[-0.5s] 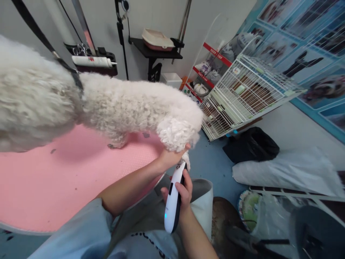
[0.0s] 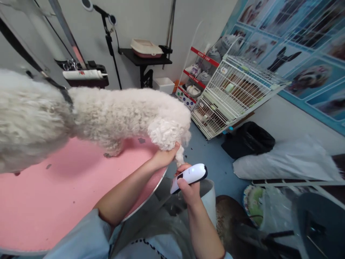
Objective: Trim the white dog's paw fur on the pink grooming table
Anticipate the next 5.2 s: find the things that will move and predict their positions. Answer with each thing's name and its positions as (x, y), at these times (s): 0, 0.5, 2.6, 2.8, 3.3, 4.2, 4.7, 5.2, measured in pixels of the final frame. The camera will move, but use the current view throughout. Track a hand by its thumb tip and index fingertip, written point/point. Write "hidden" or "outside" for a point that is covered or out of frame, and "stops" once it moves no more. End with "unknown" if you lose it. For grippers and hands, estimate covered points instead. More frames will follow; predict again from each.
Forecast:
white electric pet clipper: (189, 178) (204, 177) (192, 196) (189, 194) (200, 194) (193, 194) (194, 199) (194, 193)
right hand: (180, 181)/(179, 170) (211, 178)/(200, 169) (184, 183)/(191, 185) (182, 180)/(191, 181) (185, 182)/(197, 179) (184, 179)/(187, 176) (179, 183)/(195, 181) (179, 182)/(193, 177)

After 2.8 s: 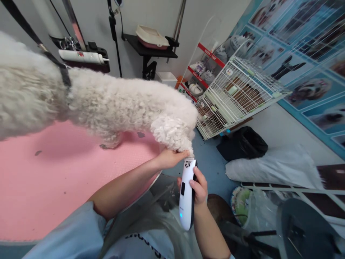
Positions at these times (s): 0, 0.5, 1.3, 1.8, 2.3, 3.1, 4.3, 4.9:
white electric pet clipper: (187, 194) (198, 195) (191, 195) (192, 200) (193, 194) (207, 188) (216, 173) (216, 198)
left hand: (190, 151)/(189, 144) (190, 152)/(189, 146) (189, 150)/(188, 147) (189, 149)/(187, 147) (189, 150)/(186, 147) (189, 152)/(187, 143) (188, 157)/(187, 150) (189, 153)/(186, 147)
right hand: (180, 179)/(190, 181) (183, 182)/(197, 180) (182, 178)/(186, 176) (177, 182)/(194, 182) (177, 181)/(193, 178) (194, 184)/(205, 174) (211, 174)/(211, 164) (200, 188)/(213, 180)

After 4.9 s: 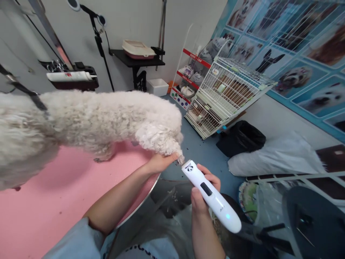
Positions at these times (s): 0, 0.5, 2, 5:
white electric pet clipper: (211, 196) (193, 179) (188, 175) (185, 181)
white curly-haired dog: (84, 119) (80, 120) (85, 127) (81, 133)
left hand: (181, 154)/(179, 149) (177, 157)/(177, 154) (157, 152)/(154, 156) (160, 155)/(160, 159)
right hand: (195, 188)/(206, 178) (203, 175)/(187, 169) (186, 172)/(183, 167) (185, 173)/(177, 175)

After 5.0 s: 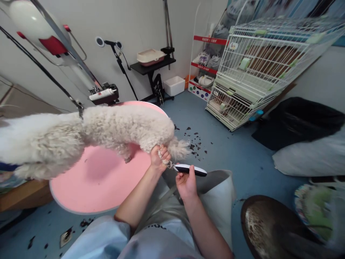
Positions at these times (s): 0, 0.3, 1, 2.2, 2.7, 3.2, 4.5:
white electric pet clipper: (190, 170) (191, 171) (194, 175) (198, 187) (196, 190) (201, 179) (198, 168)
left hand: (162, 145)/(161, 149) (166, 148)/(164, 152) stops

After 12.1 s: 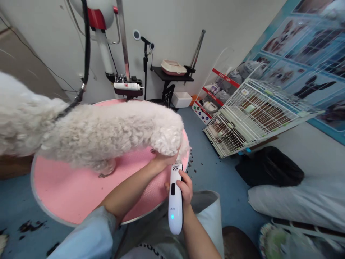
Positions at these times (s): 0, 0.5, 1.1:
white electric pet clipper: (176, 197) (171, 193) (168, 189)

